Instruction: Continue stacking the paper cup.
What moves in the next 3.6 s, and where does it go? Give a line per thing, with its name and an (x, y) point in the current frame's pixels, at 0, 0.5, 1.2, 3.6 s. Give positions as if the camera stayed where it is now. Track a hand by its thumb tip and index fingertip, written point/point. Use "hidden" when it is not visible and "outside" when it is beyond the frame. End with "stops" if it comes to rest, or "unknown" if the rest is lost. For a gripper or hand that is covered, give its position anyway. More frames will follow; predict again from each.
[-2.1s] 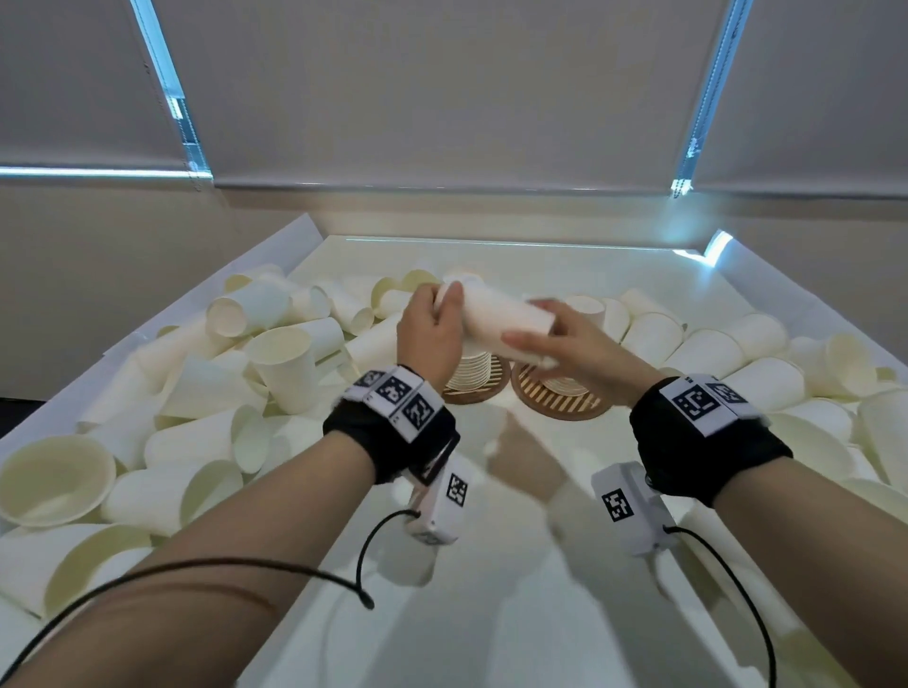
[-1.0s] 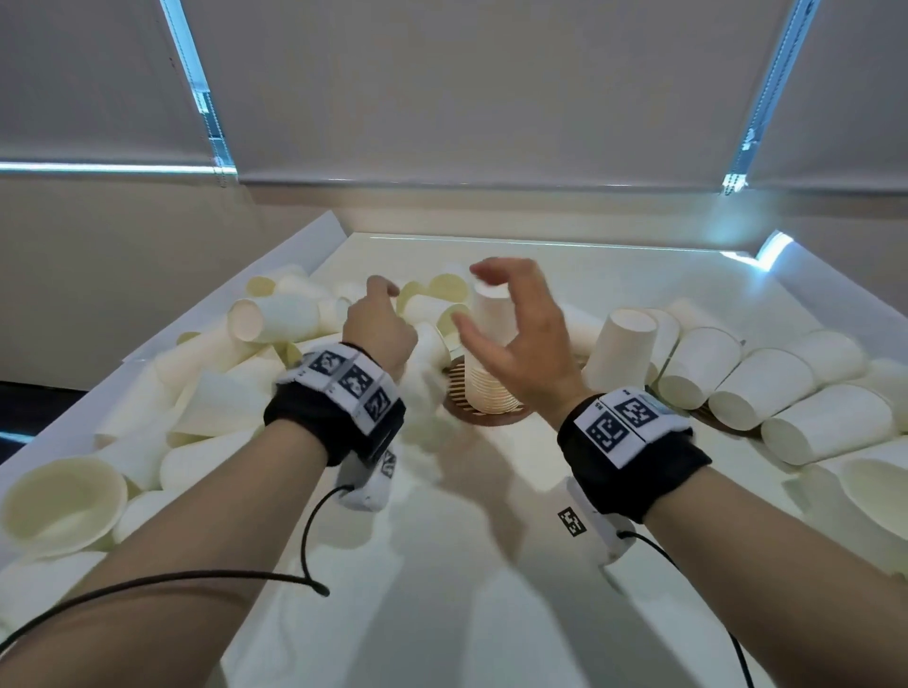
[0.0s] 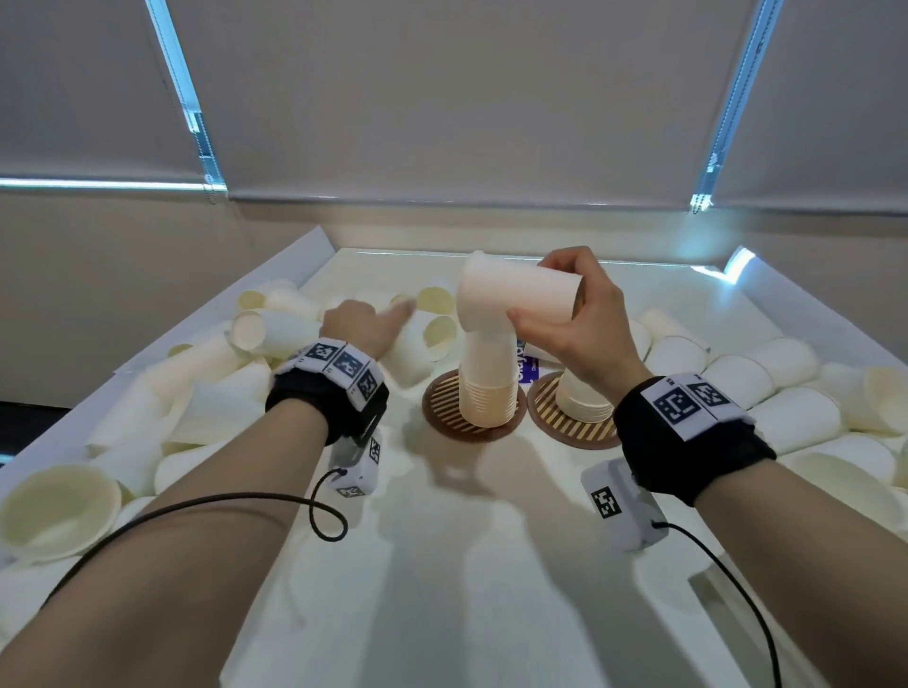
white paper cup: (516, 294) (514, 253) (483, 292) hidden
white paper cup: (409, 349) (496, 326) hidden hidden
white paper cup: hidden (320, 380) (320, 380) (403, 349)
left hand: (415, 297)/(382, 332) (460, 239)/(482, 275) (526, 327)/(472, 299) (354, 354)/(368, 361)
right hand: (507, 316)/(540, 272) (495, 261)/(553, 203) (458, 278)/(494, 248) (514, 406)/(503, 362)

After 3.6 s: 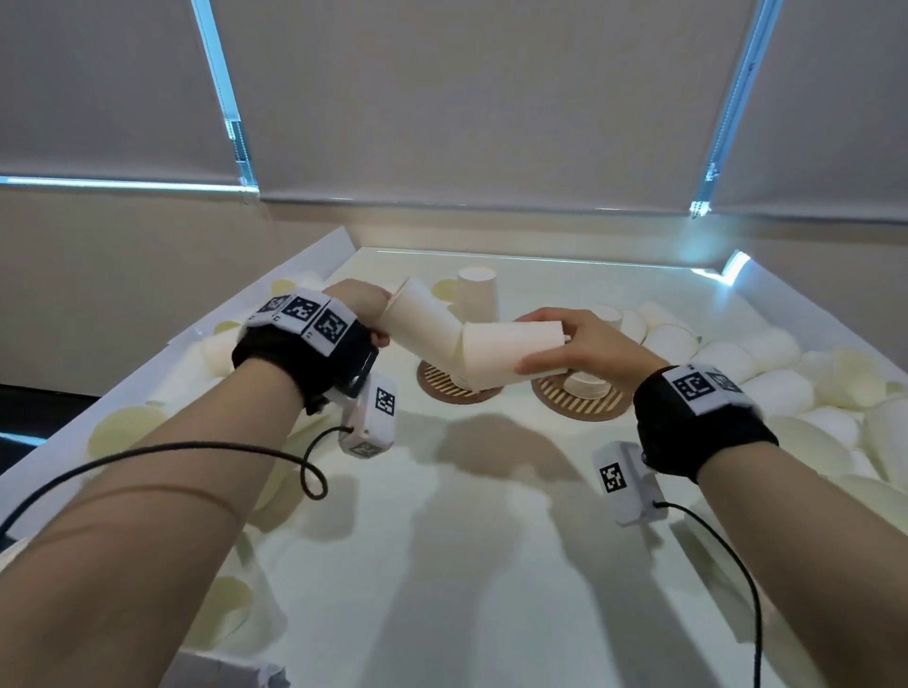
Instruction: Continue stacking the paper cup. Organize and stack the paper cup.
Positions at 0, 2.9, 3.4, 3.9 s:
round slatted wooden coaster: (582, 394) (521, 378) (504, 379) (522, 376)
left hand: (382, 325)/(394, 331) (503, 403)/(514, 399) unknown
right hand: (520, 366)/(511, 331) (547, 389)/(549, 378) (498, 378)/(499, 387) (464, 429)/(462, 412)

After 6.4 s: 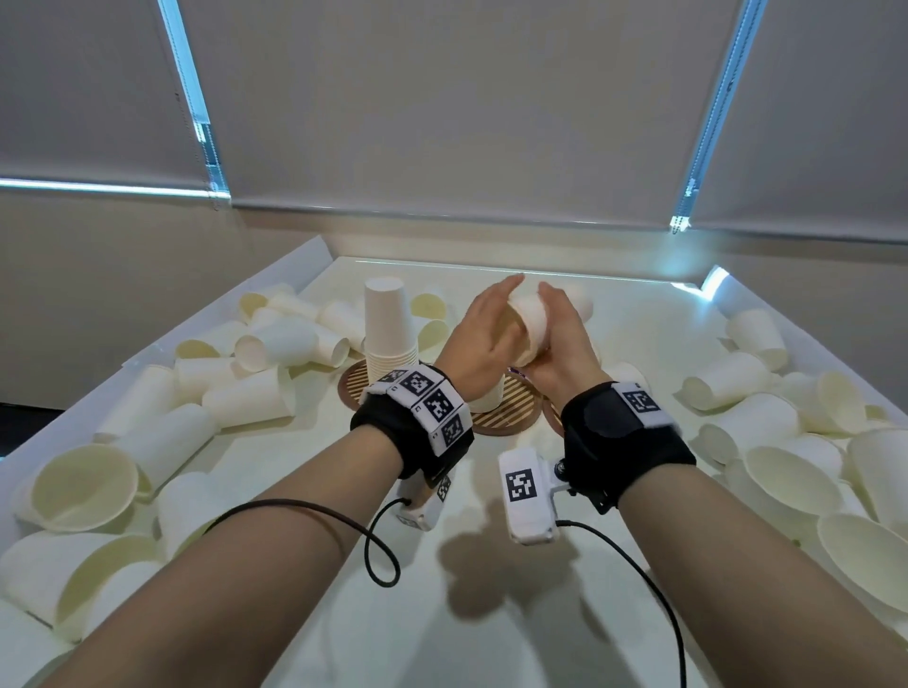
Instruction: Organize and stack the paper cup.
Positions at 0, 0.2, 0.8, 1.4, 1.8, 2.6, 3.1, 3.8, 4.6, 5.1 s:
white paper cup: (546, 319) (519, 279) (489, 333) stops
white paper cup: (546, 319) (519, 280) hidden hidden hidden hidden hidden hidden hidden hidden
white paper cup: (601, 394) (598, 395) (592, 396) (571, 333) (561, 312) (509, 250) (492, 256) (505, 258) (533, 347) (604, 381)
white paper cup: (563, 363) (563, 363) (563, 363) (564, 371) (565, 375) (536, 255) (521, 263) (513, 243) hidden hidden
white paper cup: (524, 339) (524, 339) (524, 339) (524, 339) (524, 339) (524, 339) (519, 334) (519, 333) (632, 332) (676, 324)
left hand: (517, 326)/(521, 275) (512, 325)/(498, 246) (514, 352)/(479, 310) (573, 355)/(564, 302) (570, 335)/(554, 292) (509, 245)/(472, 244) (486, 250)/(457, 257) (490, 267)/(463, 284) (538, 327)/(504, 305) (623, 387)/(591, 355)
right hand: (530, 285)/(516, 301) (497, 265)/(518, 254) (604, 366)/(614, 367) (570, 308)/(561, 313) (578, 351)/(604, 339) (566, 281)/(557, 301) (504, 350)/(532, 326) (504, 354)/(535, 344) (655, 354)/(640, 319) (708, 342)/(677, 305)

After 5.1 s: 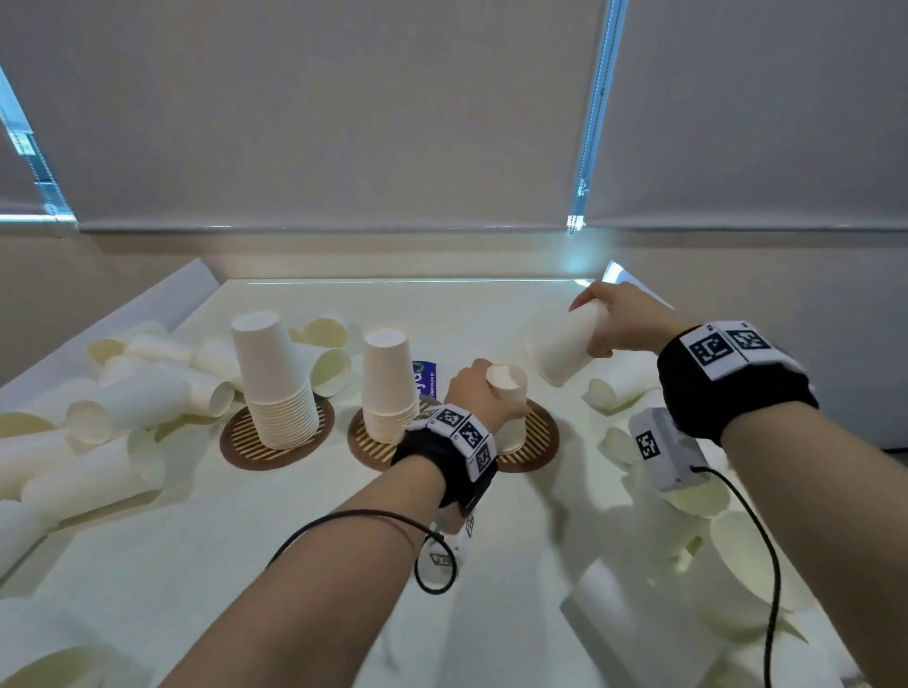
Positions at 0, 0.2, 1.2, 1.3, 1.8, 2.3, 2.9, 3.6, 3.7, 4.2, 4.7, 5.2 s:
white paper cup: (565, 343) (539, 346) (543, 444) (543, 444) (543, 444) (543, 444) hidden hidden hidden hidden hidden hidden
white paper cup: (624, 610) (624, 610) (621, 614) (591, 580) (511, 445) (467, 342) (516, 371) (520, 404) (520, 404) (520, 404) hidden hidden
white paper cup: hidden hidden (673, 515) (673, 515) (614, 446) (522, 376) hidden hidden hidden hidden hidden hidden
white paper cup: hidden hidden outside outside outside outside outside outside outside (625, 544) (520, 454) (477, 388)
white paper cup: hidden hidden (744, 588) (744, 588) (744, 588) (744, 588) (744, 588) (711, 520) (704, 503) (644, 446) (531, 439) (563, 391)
left hand: (529, 403)/(497, 372) (528, 418)/(497, 385) (593, 653)/(622, 574) (575, 621)/(594, 546) (497, 427)/(488, 433) (520, 326)/(485, 356) (545, 391)/(495, 354) (712, 612)/(700, 591) outside/(740, 653) (591, 517)/(586, 516) (541, 373)/(522, 391) (504, 428)/(487, 367)
right hand: (602, 350)/(572, 314) (572, 347)/(542, 314) (637, 459)/(659, 438) (642, 470)/(673, 447) (639, 414)/(629, 415) (553, 356)/(540, 355) (603, 441)/(623, 444) (702, 500)/(705, 490) (697, 469)/(706, 468) (672, 413)/(646, 421) (551, 400)/(544, 414) (596, 359)/(573, 356)

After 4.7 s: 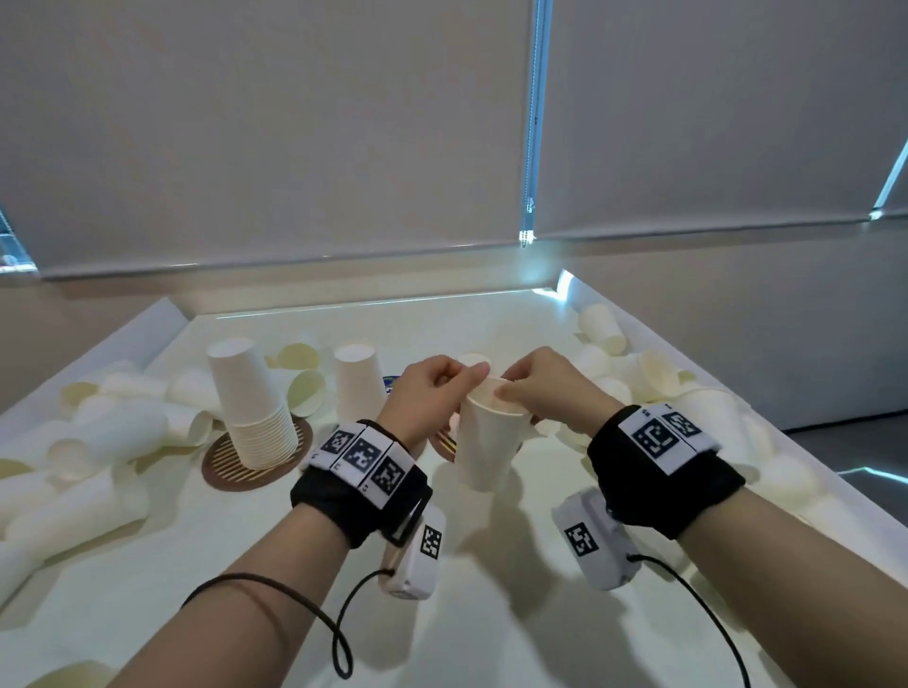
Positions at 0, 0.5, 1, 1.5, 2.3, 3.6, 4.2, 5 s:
white paper cup: (480, 440) (438, 387) (476, 354) (483, 391) (478, 390) (478, 390) hidden hidden
white paper cup: (492, 430) (518, 385) (511, 364) hidden hidden hidden hidden hidden
white paper cup: hidden hidden hidden (669, 495) (669, 495) (528, 461) (526, 382) (489, 384)
white paper cup: hidden hidden hidden (702, 439) (709, 444) (550, 392) (560, 386) hidden
left hand: (490, 366)/(477, 385) (465, 420)/(446, 368) (489, 334)/(449, 317) (503, 363)/(489, 337) (647, 483)/(618, 451) (541, 487)/(515, 393) (552, 398)/(536, 341) (495, 378)/(486, 336)
right hand: (504, 391)/(499, 404) (541, 352)/(521, 352) (513, 322)/(497, 331) (603, 403)/(605, 381) (689, 418)/(686, 388) (561, 358)/(548, 337) (532, 351)/(523, 364) (554, 472)/(586, 440)

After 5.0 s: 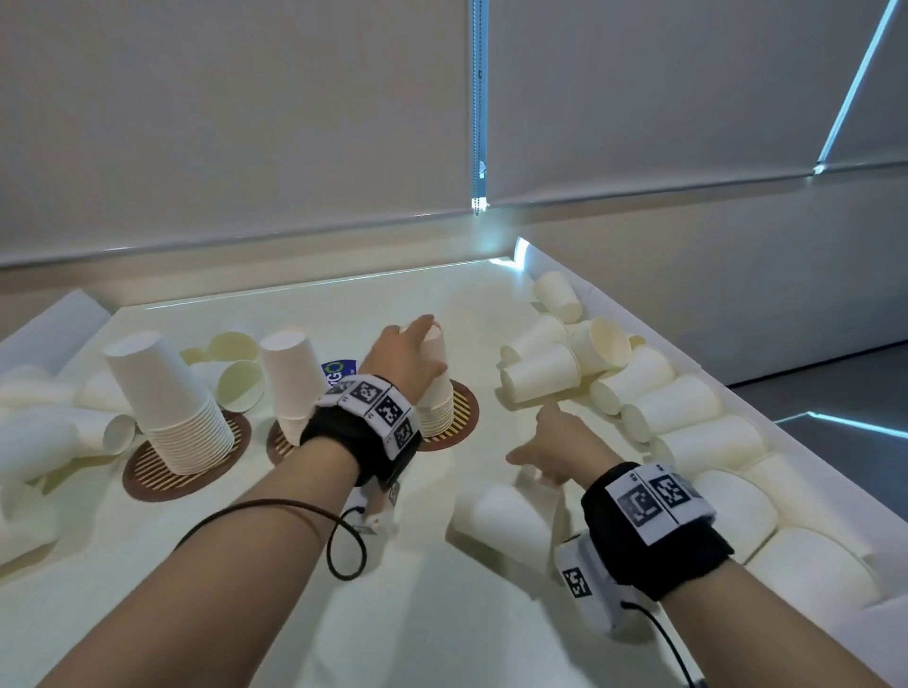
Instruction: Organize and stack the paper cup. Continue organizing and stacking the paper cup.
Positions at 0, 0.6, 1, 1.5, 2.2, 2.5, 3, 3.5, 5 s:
white paper cup: (511, 522) (464, 632) (469, 532) (481, 402) (426, 331) (433, 357) (423, 359) stops
white paper cup: (709, 445) (696, 474) (676, 487) (557, 389) (428, 364) hidden hidden hidden hidden
white paper cup: hidden hidden hidden hidden (678, 453) (682, 460) (581, 420) (547, 423) (512, 392)
left hand: (442, 358)/(430, 314) (477, 654)/(558, 586) (454, 606)/(508, 485) (500, 449)/(478, 379) (451, 315)/(420, 269) (436, 352)/(434, 315) (609, 453)/(561, 390) (587, 440)/(539, 366) (555, 381)/(499, 344)
right hand: (507, 453)/(541, 416) (661, 473)/(686, 441) (670, 484)/(688, 460) (570, 367)/(562, 345) (658, 411)/(682, 386) (687, 436)/(723, 416) (588, 401)/(585, 378) (757, 493)/(746, 467) (554, 349)/(556, 337)

